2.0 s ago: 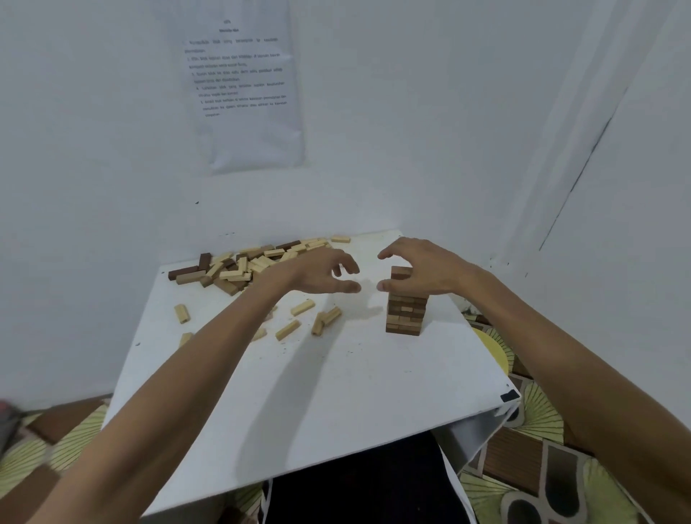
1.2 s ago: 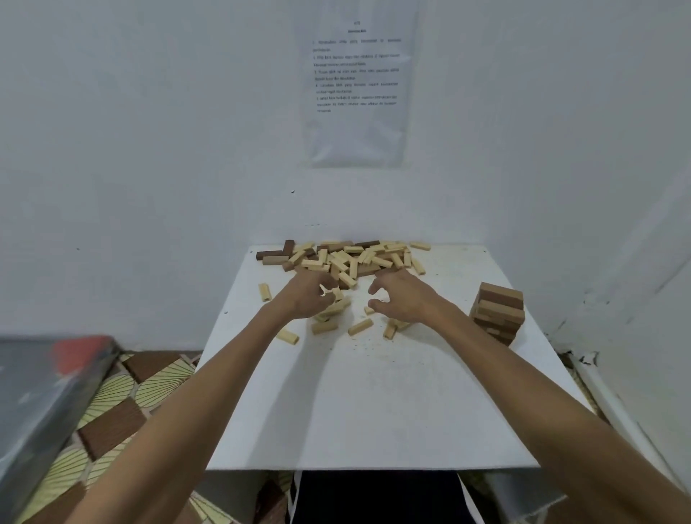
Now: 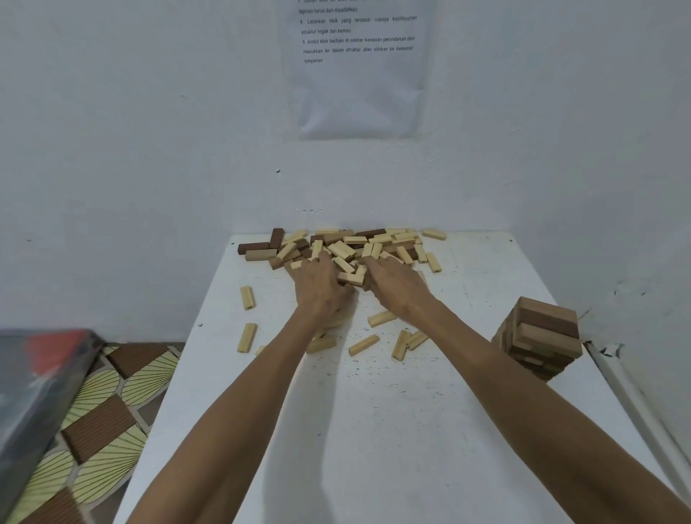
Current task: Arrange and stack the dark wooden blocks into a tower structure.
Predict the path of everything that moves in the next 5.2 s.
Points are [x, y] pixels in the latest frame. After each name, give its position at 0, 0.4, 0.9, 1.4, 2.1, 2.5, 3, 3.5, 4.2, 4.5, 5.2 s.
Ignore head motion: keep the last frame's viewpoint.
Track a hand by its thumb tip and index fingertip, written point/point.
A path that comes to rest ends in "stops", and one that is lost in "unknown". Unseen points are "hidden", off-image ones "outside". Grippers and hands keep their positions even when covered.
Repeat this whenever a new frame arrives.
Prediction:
set of three brown wooden blocks: hidden hidden [339, 322] [356, 398] [365, 414] [364, 412] [363, 409] [381, 357] [511, 294] [554, 307] [553, 316]
left hand: [350, 282]/[327, 266] [329, 277]/[328, 248] [337, 330]/[319, 300] [344, 413]/[329, 376] [351, 448]/[337, 359] [365, 443]/[344, 362] [363, 437]/[340, 357] [381, 387]/[362, 304] [510, 321]/[494, 242] [551, 332]/[538, 253] [550, 336]/[538, 263]
right hand: [380, 281]/[363, 256] [371, 271]/[368, 246] [372, 337]/[368, 301] [386, 414]/[366, 369] [381, 445]/[381, 362] [370, 450]/[376, 366] [368, 447]/[372, 363] [389, 387]/[398, 306] [516, 322]/[533, 243] [558, 333]/[577, 261] [559, 342]/[579, 275]

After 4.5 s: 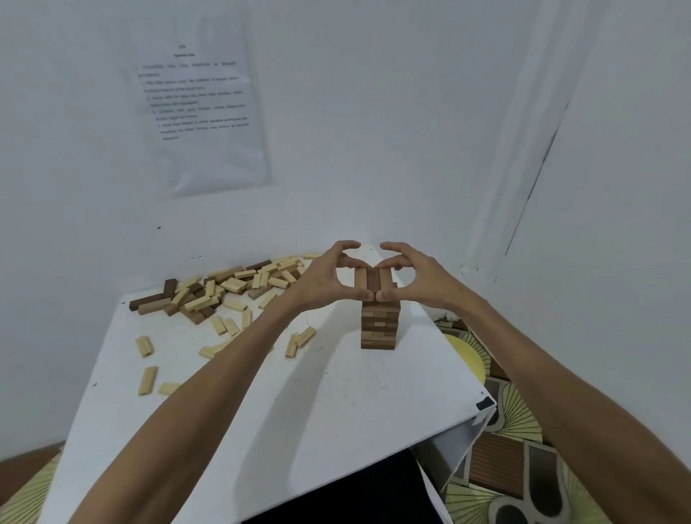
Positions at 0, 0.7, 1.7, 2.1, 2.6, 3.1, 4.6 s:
left hand: [373, 297]/[359, 248] [378, 302]/[364, 256] [373, 312]/[355, 258] [344, 286]/[340, 263] [253, 298]/[257, 297] [253, 291]/[252, 291] [257, 291]/[264, 276]
right hand: [378, 297]/[382, 248] [385, 304]/[390, 257] [392, 285]/[392, 259] [372, 271]/[372, 258] [302, 288]/[302, 286] [291, 298]/[286, 300] [293, 292]/[285, 262]

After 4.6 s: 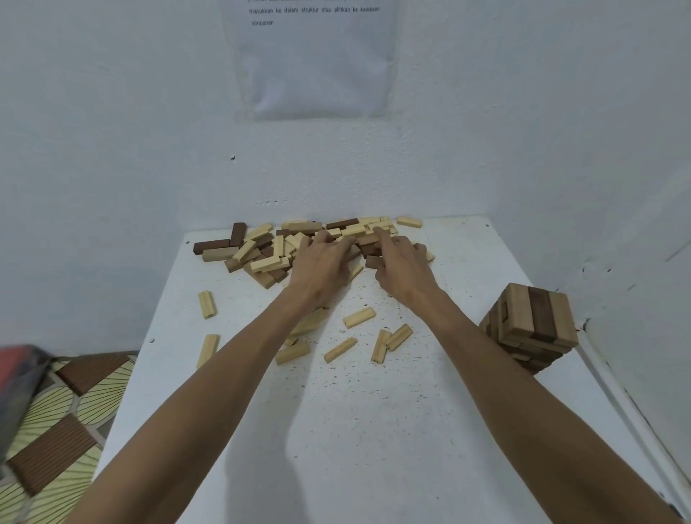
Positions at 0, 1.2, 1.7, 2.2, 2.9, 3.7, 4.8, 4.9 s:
set of three tan and dark brown blocks: [368, 254] [368, 276] [365, 440] [375, 446] [374, 450] [371, 445] [477, 370] [505, 360]
left hand: [341, 260]/[351, 240] [351, 269]/[338, 255] [347, 396]/[341, 396] [337, 414]/[348, 388] [355, 456]/[344, 369] [367, 454]/[350, 364] [428, 357]/[426, 273] [454, 348]/[448, 262]
right hand: [384, 268]/[380, 227] [378, 285]/[383, 241] [379, 432]/[377, 399] [395, 443]/[386, 399] [378, 456]/[383, 367] [374, 452]/[377, 363] [448, 364]/[466, 273] [471, 354]/[487, 261]

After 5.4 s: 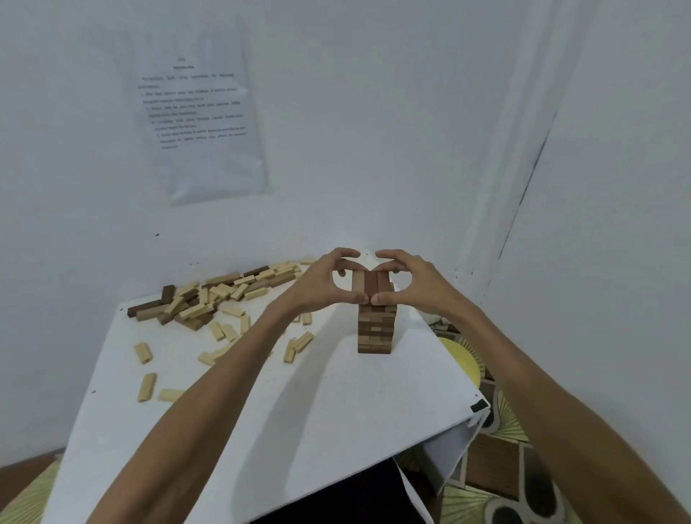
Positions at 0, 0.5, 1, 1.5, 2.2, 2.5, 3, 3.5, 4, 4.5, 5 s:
left hand: [368, 299]/[359, 257] [374, 302]/[363, 263] [374, 305]/[363, 267] [373, 304]/[364, 267] [375, 304]/[364, 268] [373, 311]/[358, 265] [313, 297]/[318, 288] [222, 380]/[228, 362] [171, 343]/[179, 331] [167, 331]/[167, 321] [169, 322]/[166, 322]
right hand: [373, 298]/[378, 254] [379, 303]/[383, 260] [380, 305]/[384, 263] [380, 306]/[383, 264] [379, 306]/[384, 265] [380, 292]/[387, 259] [337, 282]/[334, 267] [256, 385]/[248, 370] [207, 342]/[203, 329] [204, 316]/[210, 306] [186, 326]/[206, 308]

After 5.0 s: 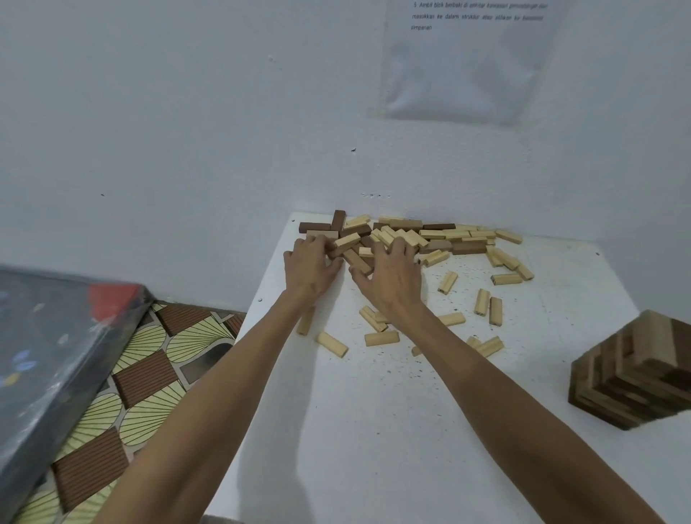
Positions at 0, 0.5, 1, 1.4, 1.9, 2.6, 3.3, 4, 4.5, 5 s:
set of three medium brown wooden blocks: [356, 260] [361, 256] [379, 315] [411, 426] [413, 429] [413, 420] [416, 423] [436, 424] [435, 422] [458, 412]
left hand: [338, 254]/[333, 252] [339, 249]/[337, 246] [345, 304]/[342, 300] [380, 409]/[379, 399] [381, 414]/[385, 386] [400, 449]/[398, 389] [404, 453]/[399, 389] [423, 451]/[420, 394] [422, 451]/[419, 391] [440, 435]/[432, 376]
right hand: [354, 267]/[377, 254] [356, 256]/[381, 253] [396, 328]/[404, 315] [422, 461]/[425, 431] [426, 462]/[425, 427] [422, 456]/[420, 388] [424, 453]/[424, 402] [445, 455]/[443, 392] [442, 451]/[438, 381] [468, 440]/[465, 355]

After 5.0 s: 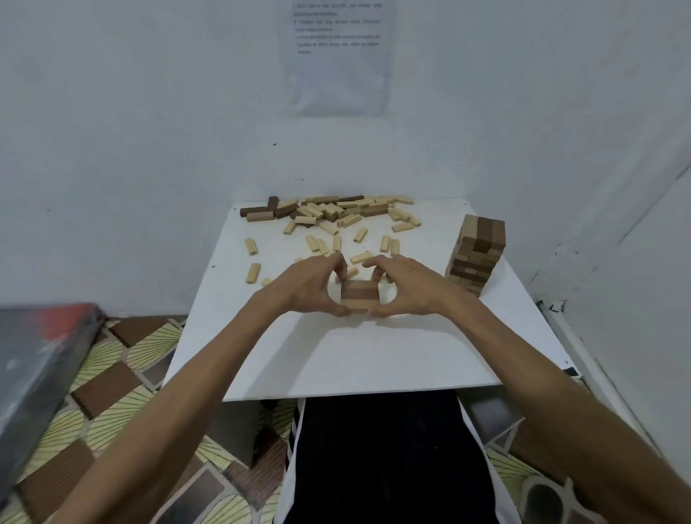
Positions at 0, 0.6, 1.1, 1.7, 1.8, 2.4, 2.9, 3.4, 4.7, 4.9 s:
set of three medium brown wooden blocks: [360, 295] [441, 222] [489, 218] [488, 223] [488, 223] [487, 223] [487, 223] [487, 223] hidden hidden
left hand: [351, 313]/[342, 278] [424, 242]/[418, 203] [477, 234]/[470, 200] [473, 237]/[469, 206] [473, 237]/[469, 206] [472, 240]/[470, 206] [433, 210]/[430, 205] [324, 215]/[325, 214] [260, 221]/[255, 199] [266, 219]/[254, 198]
right hand: [369, 313]/[364, 265] [443, 242]/[447, 192] [494, 237]/[495, 196] [492, 241]/[496, 199] [492, 241]/[496, 200] [491, 245]/[496, 201] [455, 211]/[457, 193] [367, 224]/[365, 214] [288, 212]/[287, 209] [283, 210]/[272, 204]

